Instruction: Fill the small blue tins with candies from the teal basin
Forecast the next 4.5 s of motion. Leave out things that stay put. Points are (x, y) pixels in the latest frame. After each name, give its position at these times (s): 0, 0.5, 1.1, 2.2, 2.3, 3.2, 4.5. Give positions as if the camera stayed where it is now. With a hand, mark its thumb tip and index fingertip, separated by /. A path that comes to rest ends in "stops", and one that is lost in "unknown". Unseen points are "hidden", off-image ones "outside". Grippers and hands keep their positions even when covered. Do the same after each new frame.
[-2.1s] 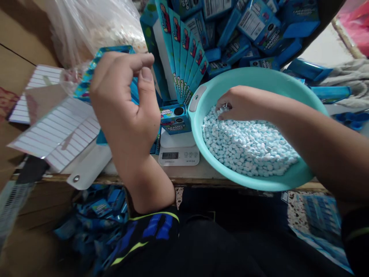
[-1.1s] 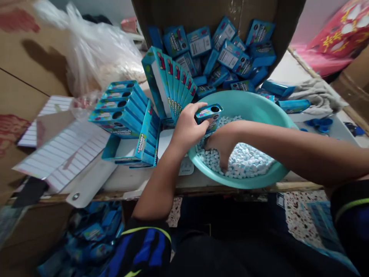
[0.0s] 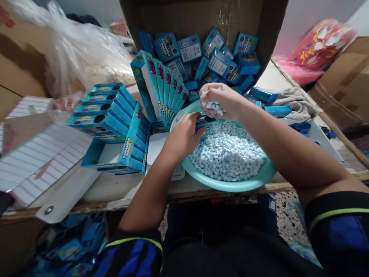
small blue candy tin: (204, 123) (199, 124) (199, 121) (194, 120) (190, 114) (149, 137) (149, 137)
small blue candy tin: hidden hidden hidden hidden hidden (270, 93) (205, 113)
left hand: (204, 128)/(203, 115) (204, 127)/(201, 112) (203, 125)/(204, 116) (196, 120)/(190, 108) (192, 114)/(183, 100) (231, 136)/(219, 82) (212, 125)/(203, 105)
right hand: (193, 99)/(195, 103) (197, 86)/(195, 93) (190, 90)/(189, 95) (190, 96)/(199, 108) (210, 71)/(209, 88) (278, 111)/(272, 85) (225, 175)/(213, 155)

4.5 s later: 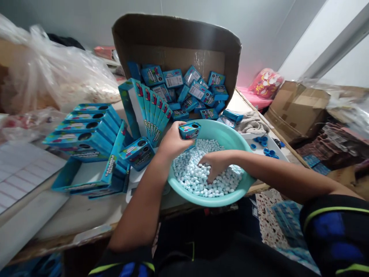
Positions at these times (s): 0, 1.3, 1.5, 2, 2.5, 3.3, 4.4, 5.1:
small blue candy tin: (190, 132) (194, 141) (194, 141) (193, 134) (187, 133) (186, 133) (188, 133) (183, 128)
handful of pale blue candies: hidden (208, 129) (208, 122) (198, 131) hidden hidden hidden hidden
left hand: (195, 142)/(188, 125) (199, 152)/(198, 138) (198, 151)/(196, 137) (198, 146)/(193, 132) (197, 142)/(188, 129) (194, 141)/(187, 128) (196, 142)/(186, 128) (194, 136)/(180, 122)
right hand: (209, 186)/(198, 168) (205, 110)/(208, 114) (206, 107)/(207, 114) (199, 113)/(191, 123) (194, 126)/(191, 129) (197, 125)/(185, 128) (202, 125)/(191, 130) (201, 119)/(195, 117)

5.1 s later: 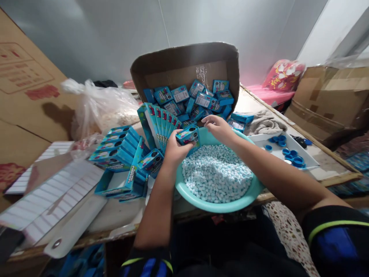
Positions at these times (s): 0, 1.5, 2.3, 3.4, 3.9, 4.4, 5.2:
small blue candy tin: (188, 137) (192, 139) (202, 149) (198, 144) (193, 141) stops
handful of pale blue candies: hidden hidden (209, 133) (202, 137) hidden hidden hidden
left hand: (197, 143)/(185, 132) (199, 146)/(191, 135) (205, 158)/(204, 144) (203, 153)/(198, 140) (200, 149)/(194, 137) stops
right hand: (204, 126)/(199, 125) (209, 188)/(197, 176) (198, 124)/(205, 120) (195, 129)/(198, 133) (196, 133)/(196, 134) stops

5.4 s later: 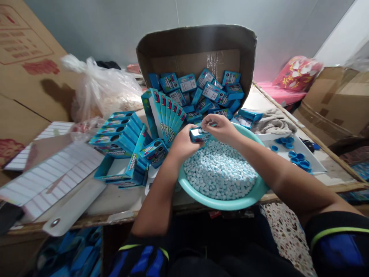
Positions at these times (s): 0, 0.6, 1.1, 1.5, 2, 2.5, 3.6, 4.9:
right hand: (203, 126)/(202, 128) (203, 126)/(202, 128) (202, 126)/(202, 129) (204, 124)/(202, 126) (206, 122)/(204, 124) (198, 128)/(200, 126) (207, 116)/(202, 120) (203, 125)/(204, 121)

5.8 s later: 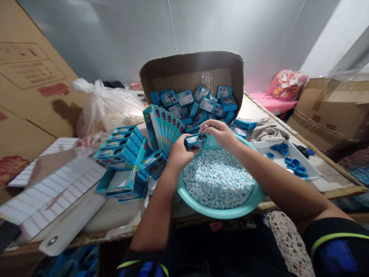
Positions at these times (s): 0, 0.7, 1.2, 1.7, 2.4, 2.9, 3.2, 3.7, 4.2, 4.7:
small blue candy tin: (154, 164) (154, 164) (154, 164) (154, 164) (164, 143) (193, 146) (192, 136) (188, 133) (189, 135) (180, 140)
small blue candy tin: (195, 142) (197, 141) (210, 147) stops
left hand: (201, 150)/(194, 137) (202, 149)/(193, 134) (229, 197)/(228, 189) (214, 182)/(215, 181) (172, 151)/(168, 138) (192, 156)/(197, 140) (191, 150)/(201, 140) (191, 147)/(200, 138) (192, 147)/(201, 139) (181, 145)/(172, 132)
right hand: (203, 127)/(200, 128) (198, 146)/(201, 137) (207, 147)/(208, 138) unknown

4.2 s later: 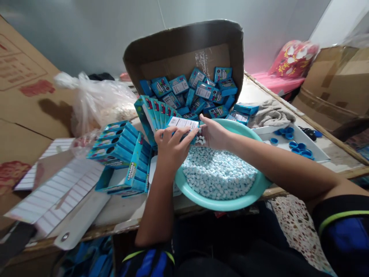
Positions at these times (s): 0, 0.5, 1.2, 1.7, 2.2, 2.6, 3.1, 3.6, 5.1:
small blue candy tin: (183, 127) (173, 134) (159, 163) (159, 163) (159, 163) (158, 161) (133, 207) (123, 214) (120, 215)
left hand: (188, 140)/(197, 130) (175, 139)/(164, 125) (127, 173)/(109, 164) (59, 231)/(42, 226) (121, 200)/(114, 191) (166, 166)/(144, 153) (140, 215)/(119, 213) (138, 213)/(125, 219) (155, 204)/(129, 199)
right hand: (198, 115)/(187, 127) (186, 128)/(188, 146) (204, 169)/(201, 162) (206, 169)/(204, 164) (206, 169)/(207, 164) (205, 168)/(206, 163) (205, 169)/(206, 163) (202, 168)/(207, 164) (202, 166)/(206, 162)

